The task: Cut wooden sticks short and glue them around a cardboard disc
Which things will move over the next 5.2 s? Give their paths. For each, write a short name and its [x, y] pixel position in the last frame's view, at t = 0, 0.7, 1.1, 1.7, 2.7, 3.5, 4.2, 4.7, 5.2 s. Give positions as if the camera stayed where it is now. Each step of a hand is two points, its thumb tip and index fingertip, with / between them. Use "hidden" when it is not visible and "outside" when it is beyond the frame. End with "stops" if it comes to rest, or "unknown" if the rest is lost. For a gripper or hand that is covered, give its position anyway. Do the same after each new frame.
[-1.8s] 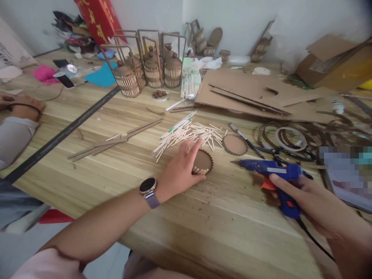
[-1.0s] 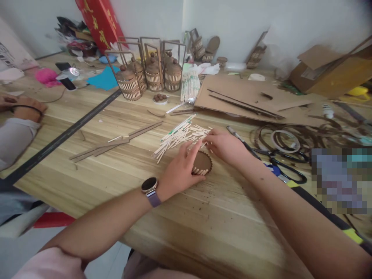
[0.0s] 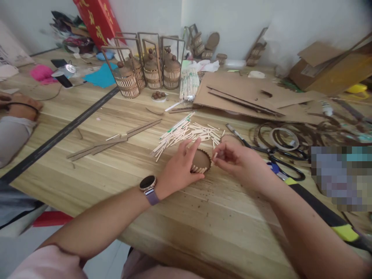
blue hot glue gun: [273, 167] [273, 167] [273, 167] [273, 167] hidden [251, 184] [243, 186] stops
short wooden stick: [215, 157] [207, 171] [206, 170] [206, 171] hidden hidden hidden hidden hidden
right hand: [214, 158]/[214, 157] [208, 172]/[209, 173] [208, 172]/[209, 173] [220, 170]/[217, 162] unknown

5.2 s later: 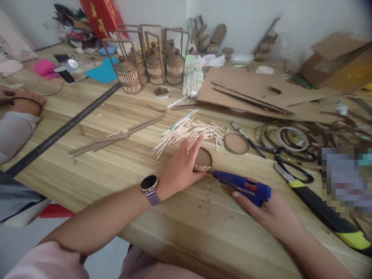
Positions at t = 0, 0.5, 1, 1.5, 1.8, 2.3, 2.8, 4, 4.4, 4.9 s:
blue hot glue gun: [247, 188] [247, 188] [262, 177] [265, 170] [265, 171] [265, 172] stops
cardboard disc rimmed with upright sticks: [202, 160] [201, 160] [202, 160] [201, 160] [201, 160] [212, 171] [222, 183] [203, 167] stops
short wooden stick: hidden hidden hidden hidden hidden hidden hidden hidden [230, 154] [214, 181]
pile of short wooden sticks: [192, 132] [192, 132] [192, 132] [192, 132] [192, 132] [189, 129] [201, 133] [210, 136] stops
left hand: [203, 171]/[206, 134] [203, 171]/[206, 134] [203, 171]/[204, 135] [201, 171]/[205, 134] [201, 171]/[204, 136] [215, 192]/[222, 146] [221, 213]/[238, 153] [201, 183]/[216, 143] [204, 184]/[213, 140] [206, 186]/[211, 138]
right hand: [234, 190]/[231, 187] [235, 190]/[231, 187] [244, 180]/[245, 179] [267, 172]/[268, 165] [267, 165]/[264, 160] [194, 135]/[187, 128] [178, 159]/[166, 147] [210, 145]/[207, 149] [225, 158]/[224, 157] [216, 182]/[212, 183]

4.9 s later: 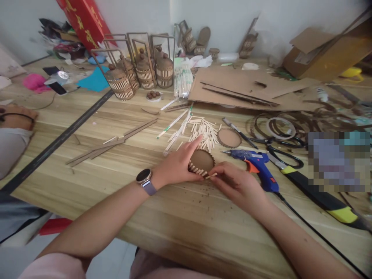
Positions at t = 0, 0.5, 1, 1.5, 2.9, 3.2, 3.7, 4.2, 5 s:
blue hot glue gun: [256, 163] [256, 163] [256, 163] [256, 163] [256, 163] [255, 161] [265, 154] [250, 178] [234, 187]
cardboard disc rimmed with upright sticks: [201, 164] [200, 163] [200, 164] [201, 164] [196, 161] [197, 161] [200, 174] [194, 160] [194, 160]
left hand: [204, 182]/[204, 134] [204, 181]/[205, 135] [204, 182]/[206, 136] [204, 185]/[206, 137] [198, 182]/[199, 133] [197, 177]/[199, 134] [197, 188]/[210, 144] [193, 174]/[195, 131] unknown
right hand: [213, 176]/[209, 178] [209, 176]/[205, 178] [208, 175]/[204, 178] [208, 175]/[204, 178] [271, 165]/[280, 175] [252, 170]/[264, 177] [253, 170]/[264, 172] [233, 185]/[232, 185] [223, 190]/[229, 196]

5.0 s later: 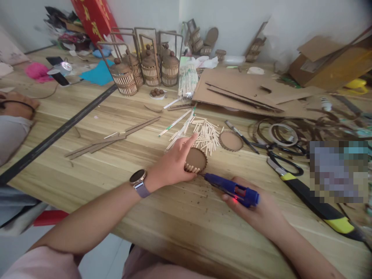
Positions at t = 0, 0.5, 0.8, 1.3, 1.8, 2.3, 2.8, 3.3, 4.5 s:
blue hot glue gun: [234, 191] [234, 191] [233, 191] [233, 191] [240, 186] [264, 165] stops
short wooden stick: hidden hidden hidden hidden hidden hidden hidden [215, 144] [201, 172]
right hand: [222, 193]/[228, 199] [222, 192]/[227, 198] [221, 192]/[227, 198] [222, 192]/[226, 198] [226, 187]/[229, 189] [267, 165]/[264, 169] [224, 159]/[212, 152] [215, 149]/[215, 151] [202, 172]/[202, 176]

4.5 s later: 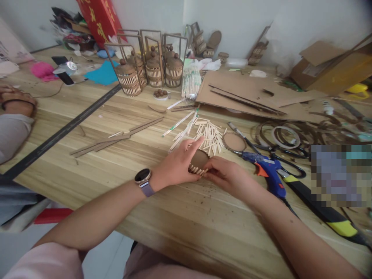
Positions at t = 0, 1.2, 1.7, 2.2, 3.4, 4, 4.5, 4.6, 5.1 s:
blue hot glue gun: [267, 168] [267, 168] [267, 168] [264, 166] [247, 188] [244, 189] [244, 189] [244, 190] [257, 178]
right hand: [205, 173]/[206, 177] [205, 173]/[204, 176] [259, 169]/[259, 173] [260, 175]/[270, 179] [232, 192]/[231, 195] [230, 192]/[232, 197] [230, 192]/[232, 197] [230, 192]/[231, 197] [237, 180]/[241, 180]

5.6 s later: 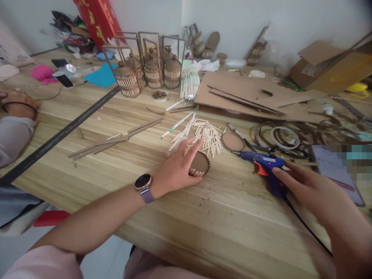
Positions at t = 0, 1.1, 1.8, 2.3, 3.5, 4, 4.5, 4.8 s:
blue hot glue gun: [267, 166] [267, 168] [267, 168] [267, 168] [267, 168] [266, 167] [269, 172] [272, 176]
short wooden stick: hidden [217, 157] [205, 175] [205, 174] hidden hidden hidden hidden
right hand: [271, 167]/[272, 169] [218, 160]/[215, 160] [206, 176]/[206, 180] [207, 175]/[207, 180] [256, 166]/[259, 167] [263, 177]/[275, 178] unknown

